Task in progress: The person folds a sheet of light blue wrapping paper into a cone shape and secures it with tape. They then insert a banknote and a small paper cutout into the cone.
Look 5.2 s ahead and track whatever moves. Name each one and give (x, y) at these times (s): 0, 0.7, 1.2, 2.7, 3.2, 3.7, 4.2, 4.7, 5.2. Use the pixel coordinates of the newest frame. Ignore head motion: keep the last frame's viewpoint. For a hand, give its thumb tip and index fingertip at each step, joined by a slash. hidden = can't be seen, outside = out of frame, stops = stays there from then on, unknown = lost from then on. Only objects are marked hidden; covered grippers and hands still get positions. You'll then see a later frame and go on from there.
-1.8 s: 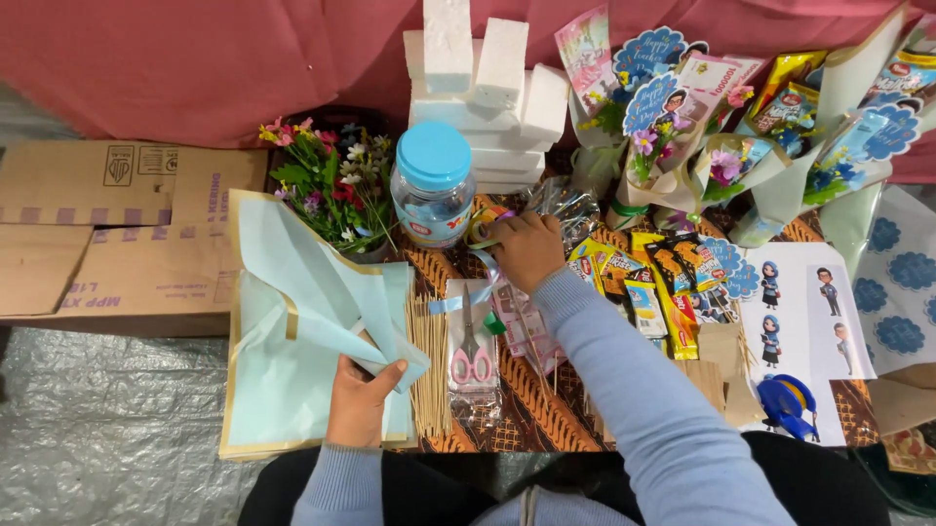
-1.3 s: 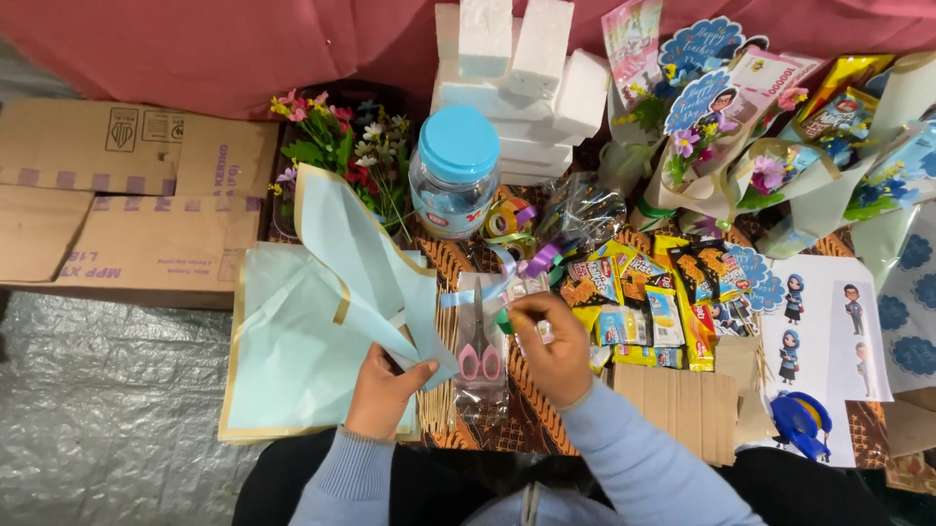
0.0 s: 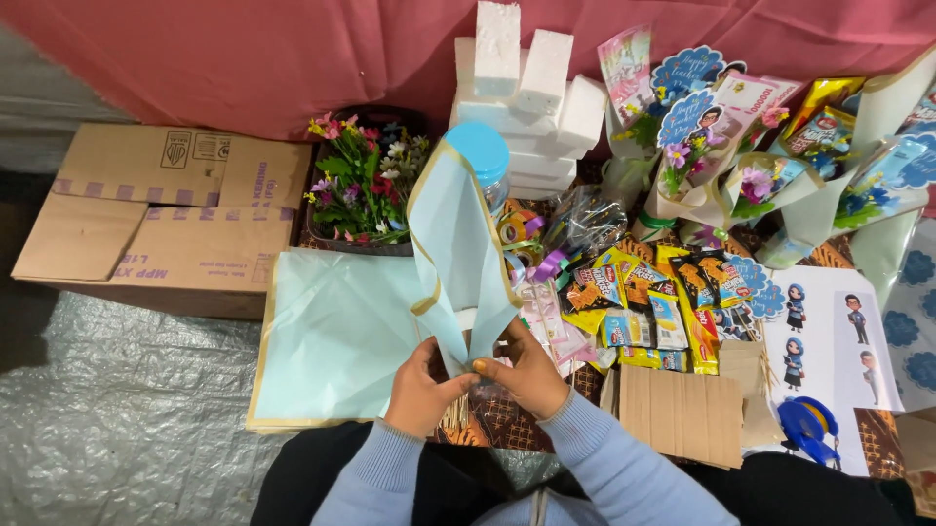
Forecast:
light blue wrapping paper cone with gold trim: (459, 270) (523, 322) (507, 315) (505, 335) (505, 330) (519, 362) (512, 353) (480, 297) (509, 316)
left hand: (473, 384)/(446, 338) (474, 423)/(478, 370) (474, 417)/(471, 364) (488, 424)/(479, 396) (492, 436)/(481, 408) (481, 451)/(481, 420) (494, 440)/(482, 397) (492, 404)/(471, 366) (498, 414)/(482, 375)
right hand: (478, 371)/(488, 313) (565, 312)/(592, 236) (576, 249)/(594, 217) (565, 311)/(565, 316) (507, 419)/(510, 363) (539, 379)/(554, 360) (512, 389)/(511, 315) (468, 373)/(486, 351) (483, 342)/(510, 344)

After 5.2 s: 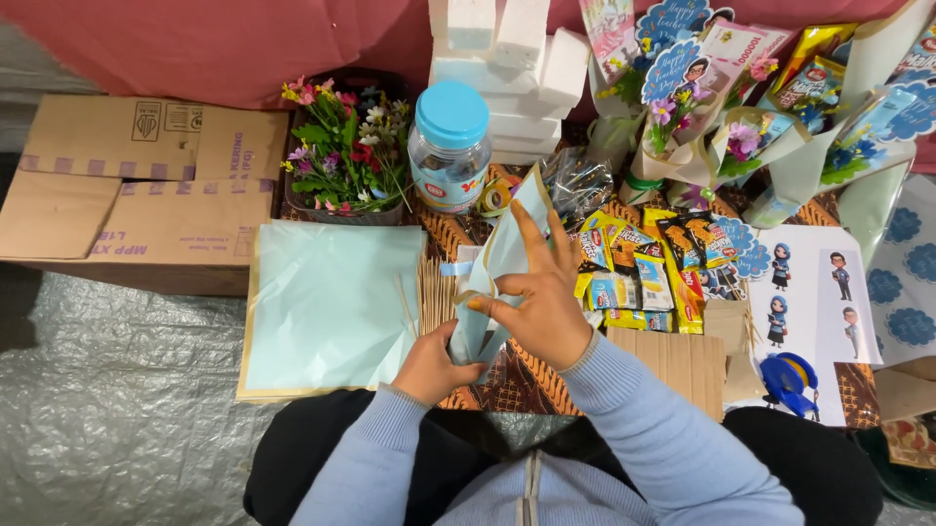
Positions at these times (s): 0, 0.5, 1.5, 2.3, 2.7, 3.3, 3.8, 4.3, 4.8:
light blue wrapping paper cone with gold trim: (494, 275) (510, 286) (478, 254) (409, 253) (420, 246) (181, 234) (214, 237) (242, 244) (412, 283)
left hand: (486, 373)/(471, 336) (485, 383)/(479, 347) (484, 366)/(465, 329) (463, 342)/(438, 318) (464, 351)/(442, 329) (278, 304)/(258, 289) (306, 307)/(290, 292) (313, 312)/(299, 287) (455, 376)/(448, 346)
right hand: (467, 300)/(494, 301) (526, 258)/(500, 213) (446, 362)/(481, 320) (462, 364)/(484, 298) (458, 363)/(473, 301) (486, 302)/(477, 282) (465, 281)/(455, 272) (710, 308)/(709, 294) (736, 309)/(732, 292)

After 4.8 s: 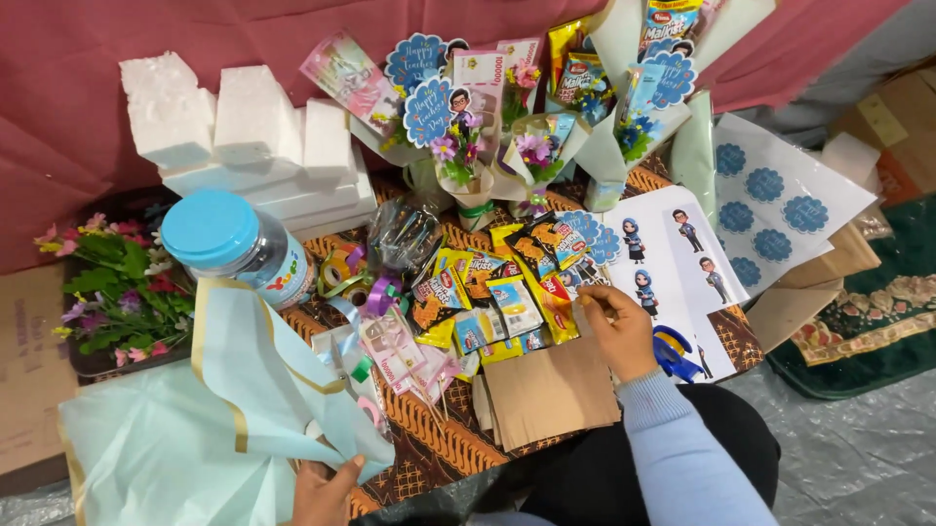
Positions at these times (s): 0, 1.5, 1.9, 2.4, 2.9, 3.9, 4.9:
light blue wrapping paper cone with gold trim: (281, 383) (312, 372) (308, 379) (298, 374) (253, 380) (266, 391) (254, 400)
pink banknote on a stick: (392, 345) (392, 345) (392, 345) (392, 345) (392, 345) (452, 302) (359, 387)
left hand: (355, 465)/(345, 432) (364, 439)/(346, 424) (390, 463)/(374, 424) (366, 449)/(342, 411) (331, 438)/(304, 424) (338, 436)/(254, 436) (369, 431)/(362, 413)
right hand: (588, 306)/(581, 291) (588, 306)/(583, 291) (585, 305)/(581, 292) (577, 312)/(572, 300) (434, 393)/(435, 384) (475, 375)/(472, 364) (419, 461)/(412, 452)

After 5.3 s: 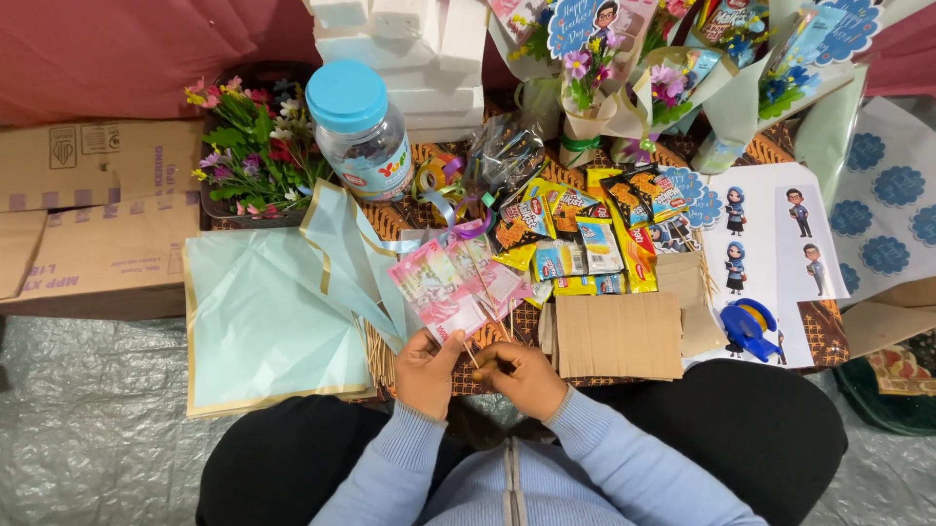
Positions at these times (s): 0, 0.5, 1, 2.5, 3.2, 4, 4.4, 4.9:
light blue wrapping paper cone with gold trim: (355, 267) (355, 267) (394, 267) (538, 348) (534, 336) (522, 348) (525, 356) (526, 362)
pink banknote on a stick: (437, 292) (521, 312) (542, 288) (628, 278) (627, 313) (572, 294) (550, 309) (551, 313)
left hand: (458, 335)/(455, 333) (426, 336)/(395, 326) (426, 336)/(384, 320) (495, 429)/(491, 356) (501, 434)/(501, 367) (500, 420)/(491, 362) (499, 424)/(492, 373) (499, 425)/(487, 375)
right hand: (478, 376)/(472, 367) (515, 337)/(517, 319) (526, 316)/(533, 305) (613, 339)/(616, 311) (602, 363)/(595, 336) (566, 353)/(562, 316) (552, 348)/(547, 329) (551, 353)/(548, 334)

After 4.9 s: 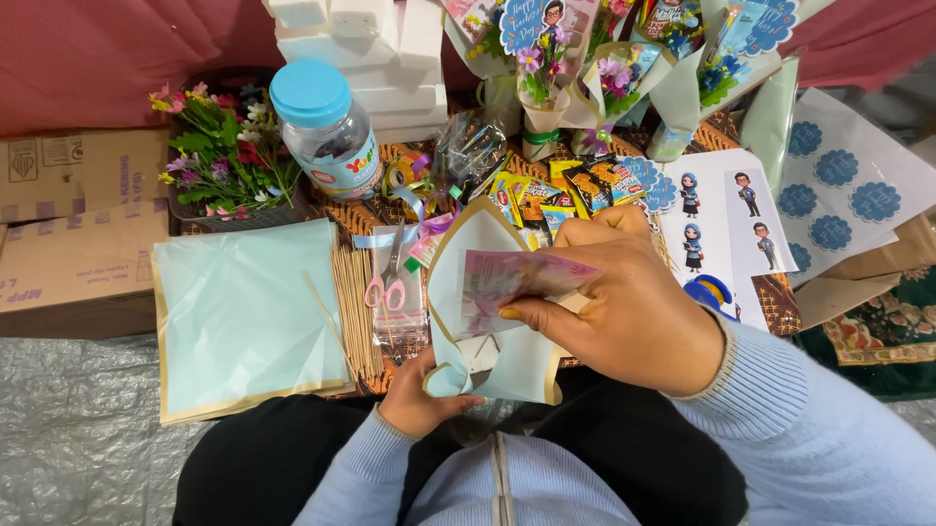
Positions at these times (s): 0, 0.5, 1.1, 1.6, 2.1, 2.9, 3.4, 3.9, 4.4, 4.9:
pink banknote on a stick: (515, 286) (511, 284) (509, 285) (500, 273) (502, 276) (528, 272) (521, 273) (517, 276) (514, 272) (509, 268)
right hand: (510, 312)/(506, 294) (510, 312)/(510, 303) (506, 313)/(509, 304) (507, 309)/(508, 282) (513, 298)/(507, 281) (531, 293)/(496, 231) (525, 298)/(512, 278) (522, 298)/(516, 285) (518, 296)/(502, 272) (517, 290)/(485, 175)

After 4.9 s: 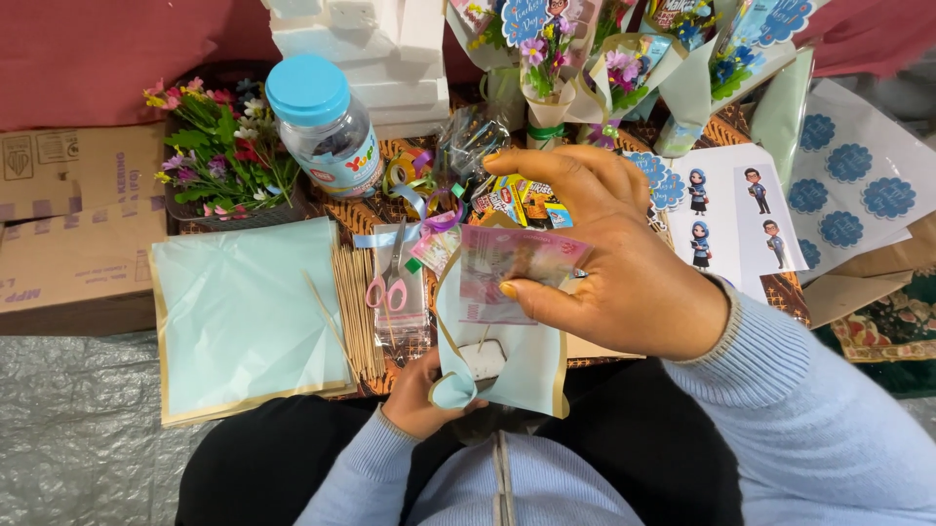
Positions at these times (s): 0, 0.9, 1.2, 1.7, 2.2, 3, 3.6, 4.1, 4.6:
light blue wrapping paper cone with gold trim: (502, 336) (492, 325) (495, 326) (493, 324) (494, 320) (471, 269) (380, 267) (414, 283) (409, 278)
pink banknote on a stick: (513, 272) (493, 267) (488, 276) (486, 285) (485, 288) (460, 232) (353, 220) (393, 238) (394, 236)
left hand: (479, 407)/(469, 365) (479, 407)/(474, 360) (481, 409)/(475, 363) (481, 411)/(474, 366) (485, 410)/(476, 359) (475, 375)/(457, 334) (447, 360)/(417, 324) (452, 377)/(436, 347) (447, 340)/(423, 332)
right hand: (521, 294)/(489, 175) (499, 287)/(502, 271) (500, 293)/(489, 275) (504, 300)/(514, 298) (500, 302)/(495, 287) (514, 249)/(515, 172) (653, 242)/(649, 230) (711, 228)/(706, 219) (677, 231)/(674, 235)

